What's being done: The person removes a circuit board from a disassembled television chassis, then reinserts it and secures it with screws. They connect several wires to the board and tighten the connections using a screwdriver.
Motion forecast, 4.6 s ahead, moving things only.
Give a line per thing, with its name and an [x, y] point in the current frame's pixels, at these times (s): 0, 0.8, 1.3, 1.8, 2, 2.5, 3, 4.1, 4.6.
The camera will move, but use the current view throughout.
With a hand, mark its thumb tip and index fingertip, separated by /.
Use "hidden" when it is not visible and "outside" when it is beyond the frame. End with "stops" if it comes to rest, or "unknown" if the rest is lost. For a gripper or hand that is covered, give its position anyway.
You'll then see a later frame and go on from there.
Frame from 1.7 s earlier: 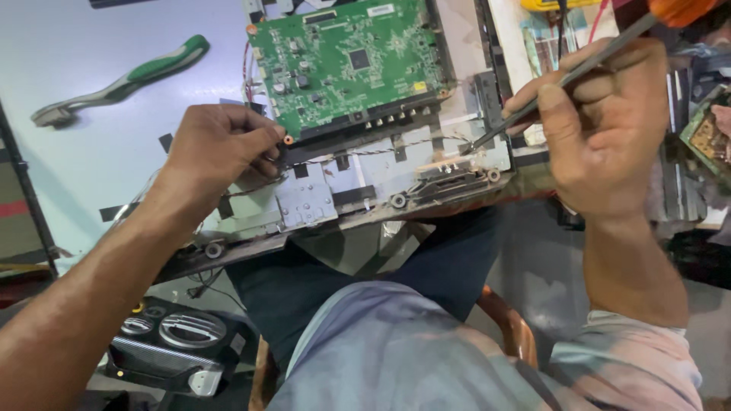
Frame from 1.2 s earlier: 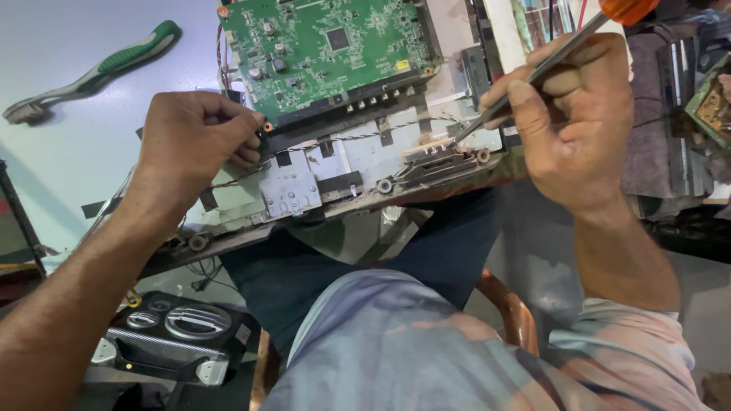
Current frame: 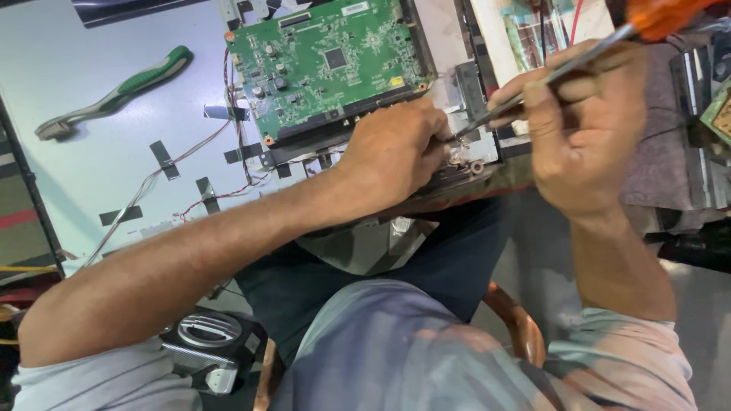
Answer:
orange-handled screwdriver: [594, 51] [541, 27] [489, 28] [433, 34] [399, 34] [312, 22] [310, 17] [316, 18] [323, 28]
small metal screw: [445, 140] [324, 108] [302, 110] [289, 111] [283, 118] [247, 143] [253, 140] [256, 139] [263, 138]
left hand: [442, 154]/[439, 141] [307, 101]/[323, 95] [285, 111]/[301, 112] [271, 107]/[281, 124] [262, 107]/[278, 130] [264, 106]/[266, 134] [282, 117]/[279, 131] [280, 102]/[275, 119] [281, 102]/[284, 122]
right hand: [534, 84]/[569, 67] [480, 48]/[514, 20] [445, 50]/[456, 19] [377, 56]/[384, 50] [340, 75]/[358, 57] [279, 80]/[277, 69] [282, 74]/[281, 62] [279, 77]/[284, 69] [275, 83]/[300, 86]

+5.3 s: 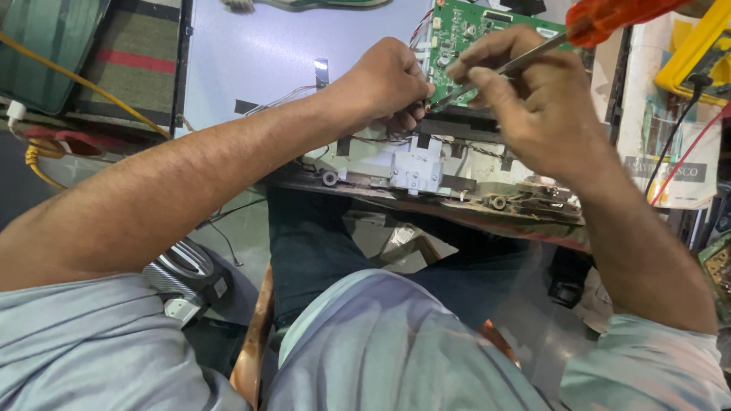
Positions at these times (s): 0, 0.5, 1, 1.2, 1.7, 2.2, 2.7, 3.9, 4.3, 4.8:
orange-handled screwdriver: [556, 41] [531, 34] [549, 41] [535, 32] [542, 52] [506, 34] [496, 30] [708, 116] outside outside
left hand: [431, 84]/[423, 101] [431, 84]/[423, 100] [430, 84]/[421, 99] [431, 85]/[421, 99] [423, 87]/[415, 103] [426, 84]/[415, 101] [417, 87]/[411, 101] [423, 85]/[409, 82] [521, 194]/[524, 175] [529, 198]/[530, 188]
right hand: [484, 74]/[470, 74] [472, 64]/[462, 64] [475, 65]/[456, 58] [474, 61]/[461, 63] [476, 79]/[460, 70] [458, 80]/[443, 78] [462, 73]/[458, 71] [667, 113]/[627, 120] outside/[696, 180] outside/[698, 178]

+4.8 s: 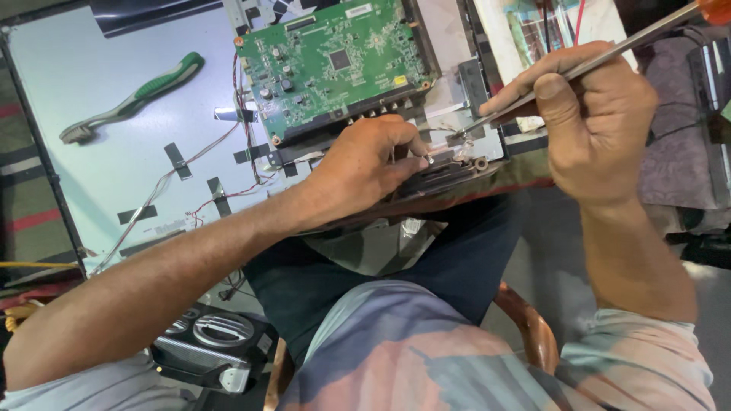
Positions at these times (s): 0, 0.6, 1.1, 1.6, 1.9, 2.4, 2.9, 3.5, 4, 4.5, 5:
orange-handled screwdriver: [628, 45] [640, 38] [637, 37] [611, 74] [618, 6] outside [548, 0] outside [531, 3] outside outside
small metal screw: [429, 159] [416, 126] [422, 109] [417, 93] [432, 62] [421, 68] [422, 69] [423, 72] [422, 70] [420, 66] [423, 72]
left hand: [421, 168]/[418, 157] [406, 125]/[413, 132] [411, 104]/[414, 124] [407, 79]/[409, 108] [395, 93]/[396, 68] [366, 123]/[367, 110] [366, 129]/[368, 108] [366, 126]/[369, 107] [364, 124]/[368, 107] [364, 127]/[370, 108] [359, 137]/[368, 109]
right hand: [546, 81]/[529, 83] [553, 70]/[539, 65] [528, 69]/[519, 65] [494, 85]/[492, 69] [502, 38]/[499, 35] [463, 39]/[455, 45] [465, 43]/[460, 47] [468, 50]/[462, 53] [456, 43]/[453, 46] stops

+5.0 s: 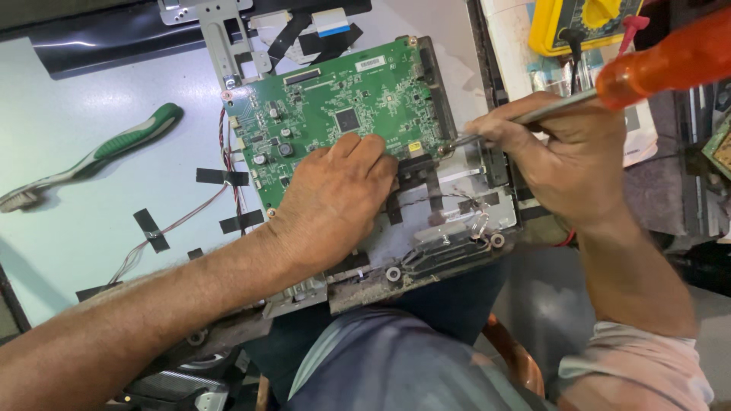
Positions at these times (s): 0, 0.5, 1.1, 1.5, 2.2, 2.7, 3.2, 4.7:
orange-handled screwdriver: [591, 95] [576, 102] [599, 115] [599, 111] [598, 91] [503, 51] stops
green circuit board: [335, 126] [334, 125] [335, 127] [335, 126] [343, 115] [410, 96] [402, 93] [389, 72]
left hand: [364, 203]/[376, 176] [382, 191]/[378, 173] [391, 186]/[377, 170] [390, 187]/[378, 168] [388, 184]/[383, 155] [428, 169]/[451, 138] [435, 170]/[430, 138] [278, 106]/[259, 73]
right hand: [486, 120]/[478, 118] [492, 126]/[471, 116] [510, 113]/[495, 117] [533, 106]/[506, 101] [565, 93]/[570, 87] [570, 92]/[588, 61] [491, 95]/[488, 48] [475, 68]/[466, 35]

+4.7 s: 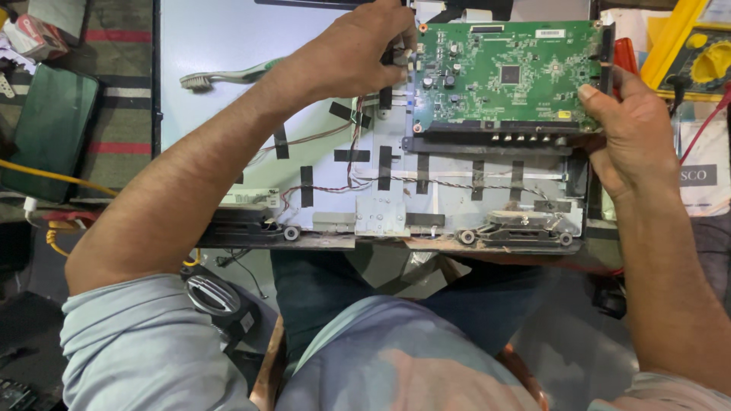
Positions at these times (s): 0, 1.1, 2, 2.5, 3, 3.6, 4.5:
orange-handled screwdriver: [626, 63] [626, 63] [626, 63] [626, 63] [626, 63] [626, 63] [637, 141]
green circuit board: [506, 76] [498, 75] [493, 80] [494, 81] [494, 81] [479, 86] [488, 87]
left hand: [404, 78]/[400, 47] [396, 64]/[404, 47] [400, 78]/[405, 40] [404, 81]/[405, 40] [405, 82]/[409, 34] [396, 92]/[408, 12] [462, 141]/[469, 121]
right hand: [585, 89]/[582, 63] [564, 88]/[587, 76] [566, 89]/[587, 73] [576, 98]/[588, 86] [570, 93]/[591, 82] [575, 131]/[582, 103] [626, 154]/[638, 151]

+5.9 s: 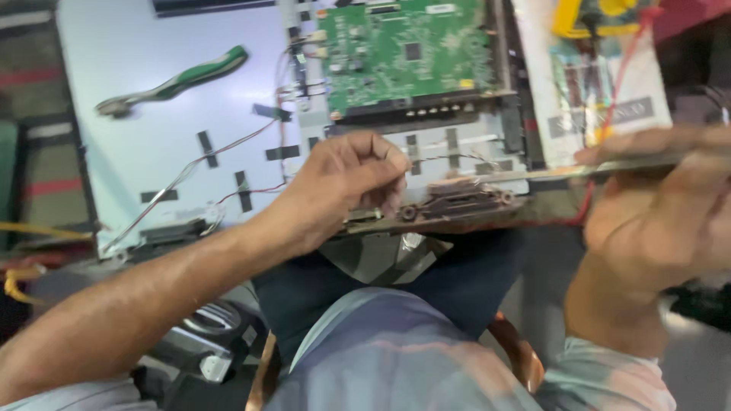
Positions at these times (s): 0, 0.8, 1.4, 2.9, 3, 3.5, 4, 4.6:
orange-handled screwdriver: [674, 163] [518, 198] [485, 194] outside outside outside outside outside
small metal screw: [408, 167] [352, 170] [329, 140] [318, 8] stops
left hand: [401, 164]/[401, 173] [334, 164]/[345, 173] [314, 132]/[326, 155] [329, 12]/[323, 17] [328, 11]/[323, 17] [330, 13]/[325, 17] [329, 10]/[334, 12] [326, 10]/[332, 10]
right hand: [688, 163]/[668, 156] [535, 207]/[548, 163] [468, 163]/[460, 148] outside outside outside outside outside

